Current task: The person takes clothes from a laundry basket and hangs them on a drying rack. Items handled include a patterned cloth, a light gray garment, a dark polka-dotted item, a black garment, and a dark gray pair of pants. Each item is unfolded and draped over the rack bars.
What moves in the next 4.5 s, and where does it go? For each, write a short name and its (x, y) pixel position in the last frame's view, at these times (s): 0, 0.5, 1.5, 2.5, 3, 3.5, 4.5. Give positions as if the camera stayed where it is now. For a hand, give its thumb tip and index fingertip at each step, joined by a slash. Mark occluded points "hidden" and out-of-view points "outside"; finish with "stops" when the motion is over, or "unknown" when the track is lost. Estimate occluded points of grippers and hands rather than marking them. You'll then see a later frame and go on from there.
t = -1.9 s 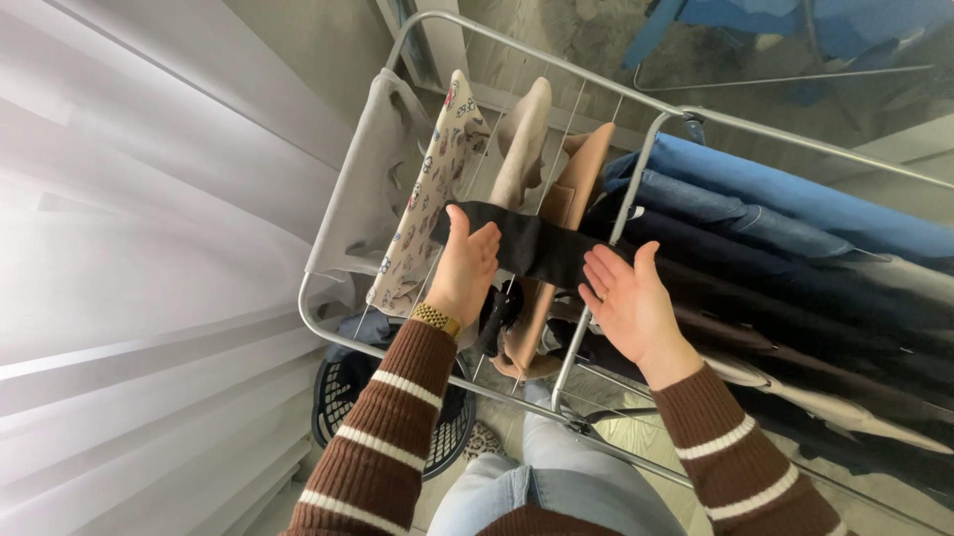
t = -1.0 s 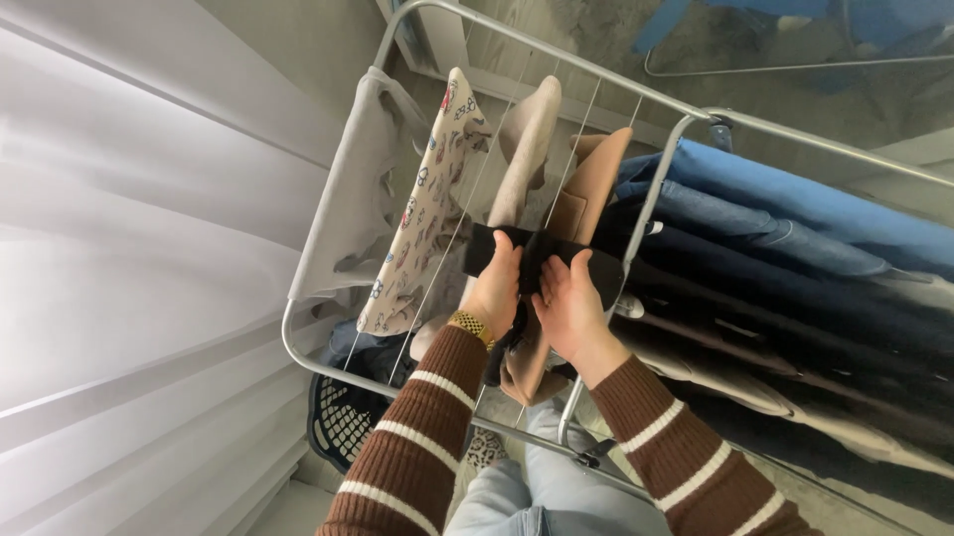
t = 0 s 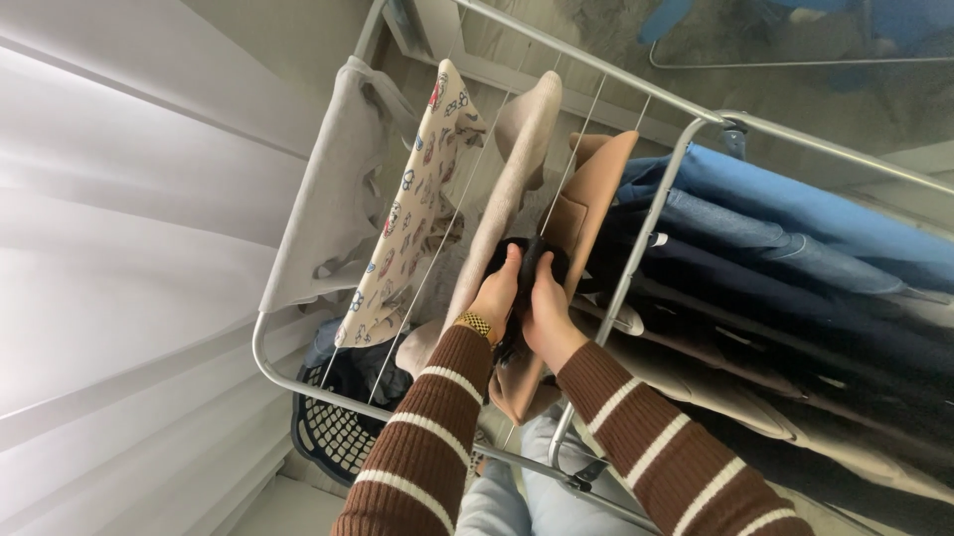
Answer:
black sock: (529, 256) (529, 255) (500, 292) stops
dark gray pants: hidden hidden (387, 371) (387, 371) (387, 371) (389, 357) (342, 533)
left hand: (516, 245)/(518, 269) (522, 244)/(520, 261) (451, 447)/(456, 410) outside (438, 535)/(443, 524) (441, 520)/(448, 509) outside
right hand: (551, 228)/(525, 236) (551, 219)/(529, 226) (544, 410)/(551, 377) (420, 463)/(422, 462) (412, 415)/(419, 401) (371, 406)/(379, 385) outside

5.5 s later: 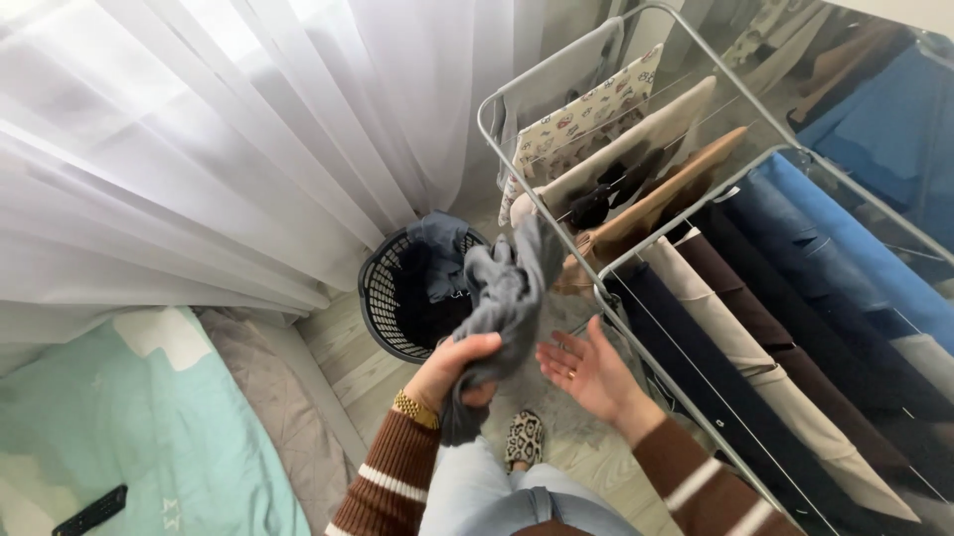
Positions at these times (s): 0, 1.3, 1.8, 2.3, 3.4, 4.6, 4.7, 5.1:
dark gray pants: (499, 320) (572, 409) (546, 457) (509, 477) (603, 432) (653, 445) (665, 438) (651, 429)
left hand: (500, 340)/(497, 347) (539, 443)/(544, 409) (526, 418)/(549, 424) (563, 462)/(550, 447) (487, 329)/(479, 323) (572, 321)/(572, 318) (567, 323)/(573, 311) (535, 355)/(562, 353)
right hand: (592, 318)/(549, 338) (557, 413)/(638, 346) (555, 465)/(572, 421) (553, 477)/(561, 451) outside outside outside outside

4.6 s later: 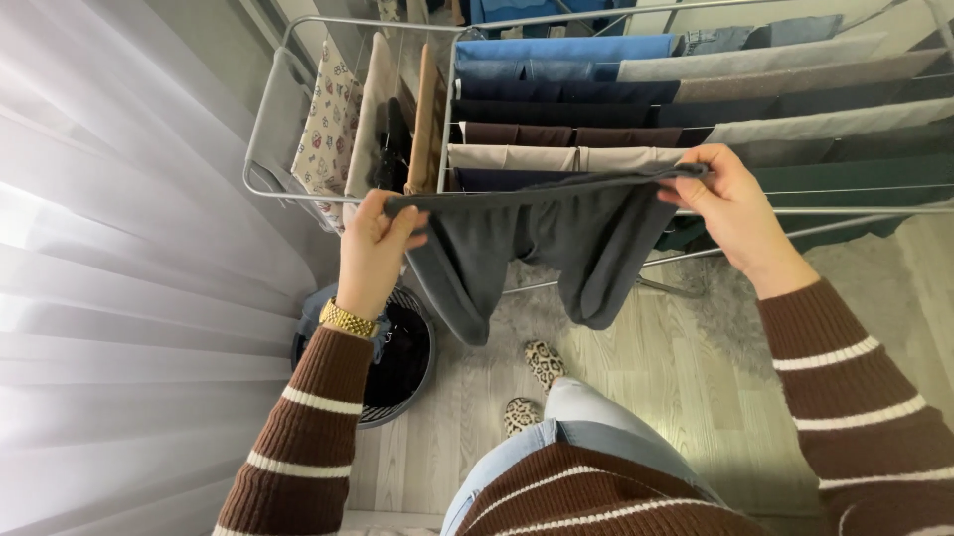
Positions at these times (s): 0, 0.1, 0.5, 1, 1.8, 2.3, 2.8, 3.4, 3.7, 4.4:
dark gray pants: (534, 231) (537, 222) (556, 250) (579, 183) (581, 230) (582, 261) (580, 263) (577, 214) (577, 214) (578, 245)
left hand: (414, 212)/(413, 211) (416, 219)/(409, 207) (449, 285)/(461, 265) (487, 197)/(492, 168) (506, 209)/(502, 212) (515, 202)/(501, 217) (518, 204)/(503, 218) (459, 189)/(465, 208) (463, 239)/(447, 238) (507, 311)/(494, 301)
right hand: (679, 180)/(680, 168) (679, 190)/(682, 176) (667, 269)/(657, 250) (677, 178)/(675, 165) (642, 193)/(639, 202) (639, 208)/(638, 219) (644, 223)/(643, 231) (700, 180)/(676, 185) (681, 242)/(691, 251) (628, 268)/(646, 274)

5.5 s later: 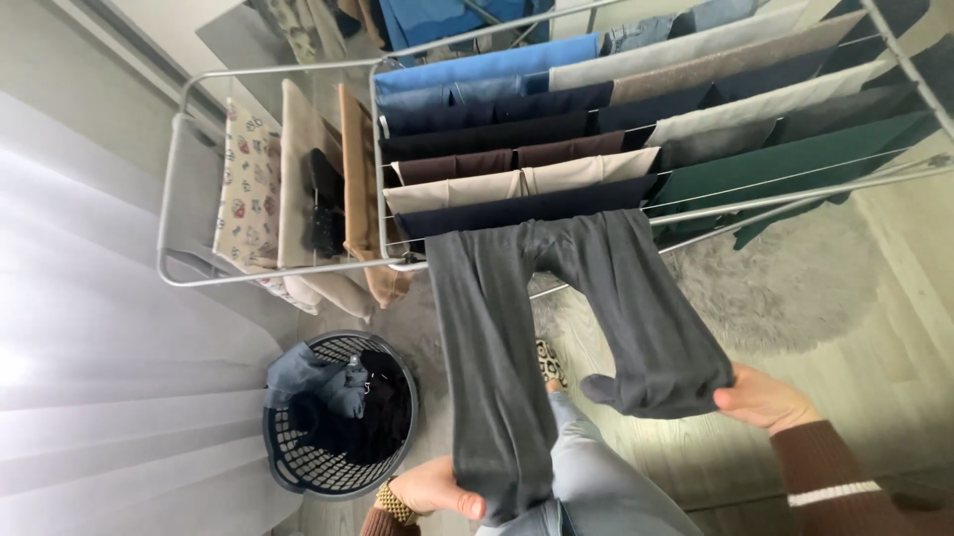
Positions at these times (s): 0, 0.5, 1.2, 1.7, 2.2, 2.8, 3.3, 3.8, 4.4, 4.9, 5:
dark gray pants: (544, 268) (537, 271) (543, 215) (574, 184) (589, 182) (584, 212) (590, 224) (583, 267) (570, 256) stops
left hand: (478, 508)/(510, 471) (424, 473)/(454, 419) (337, 48)/outside outside (505, 29)/(529, 19) (514, 145)/(523, 146) (532, 153)/(528, 141) (543, 337)/(531, 322) (518, 443)/(500, 426) (516, 408)/(517, 401) (527, 393)/(529, 388)
right hand: (715, 401)/(668, 359) (778, 375)/(728, 323) outside outside outside (710, 135)/(702, 118) (714, 135)/(695, 128) (693, 310)/(675, 300) (699, 381)/(699, 364) (703, 317)/(685, 312) (700, 295)/(680, 292)

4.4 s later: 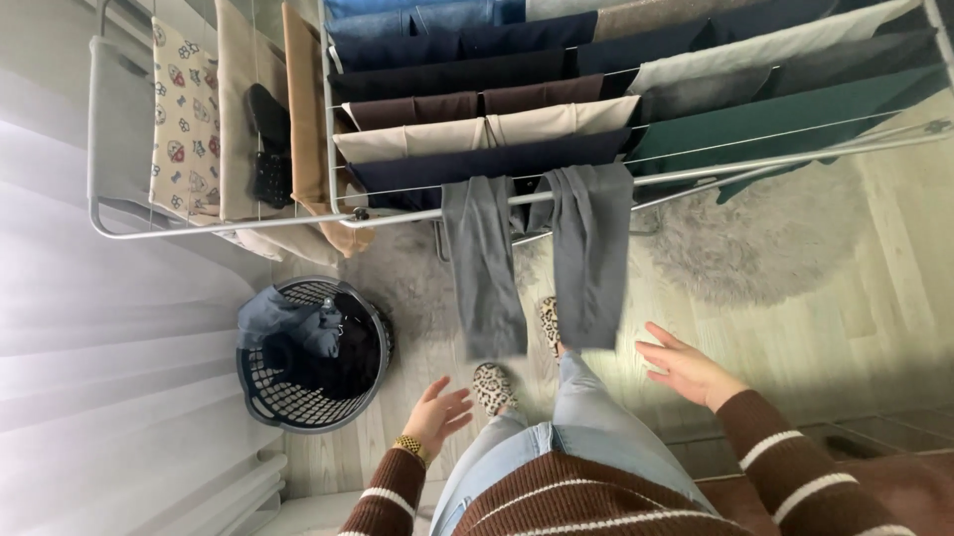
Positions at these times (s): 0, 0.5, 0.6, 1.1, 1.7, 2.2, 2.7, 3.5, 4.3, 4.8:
dark gray pants: (537, 223) (537, 223) (537, 223) (537, 223) (529, 202) (526, 206) (528, 198) (523, 208) (484, 167) (467, 174)
left hand: (461, 394)/(449, 375) (462, 362)/(466, 354) (473, 348)/(477, 342) (512, 301)/(516, 300) (524, 297)/(528, 299) (526, 301)/(531, 302) (529, 311)/(534, 311) (530, 305)/(534, 306) (467, 260)/(454, 255) (478, 252)/(450, 242)
right hand: (638, 344)/(645, 325) (650, 281)/(637, 274) (650, 259)/(633, 253) (634, 163)/(610, 164) (586, 180)/(562, 182) (575, 181)/(554, 181) (570, 183)/(550, 175) (604, 179)/(597, 177) (528, 172)/(508, 174) (470, 200)/(453, 202)

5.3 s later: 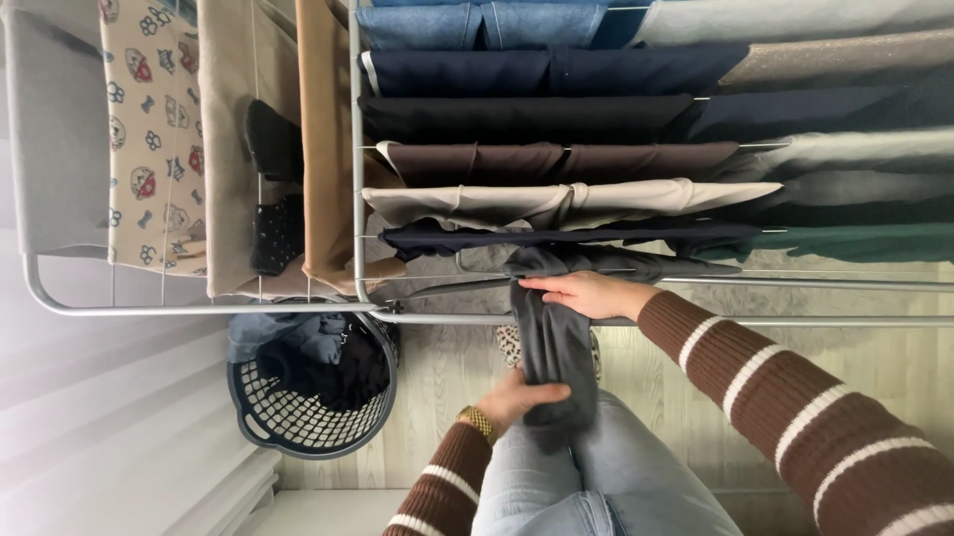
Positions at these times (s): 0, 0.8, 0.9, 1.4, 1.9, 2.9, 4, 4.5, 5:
dark gray pants: (549, 305) (564, 259) (566, 257) (593, 258) (588, 258) (560, 261) (554, 264) (570, 261) (555, 251)
left hand: (580, 399)/(563, 363) (525, 330)/(534, 303) (529, 329)/(537, 304) (532, 292)/(536, 277) (548, 287)/(554, 274) (499, 298)/(504, 257) (450, 278)/(456, 272) (512, 303)/(504, 299) (506, 295)/(500, 272)
right hand: (546, 298)/(523, 285) (603, 237)/(587, 228) (610, 244)/(607, 232) (576, 297)/(569, 293) (609, 283)/(609, 271) (594, 293)/(586, 261) (617, 285)/(617, 280) (580, 299)/(575, 302) (563, 278)/(569, 271)

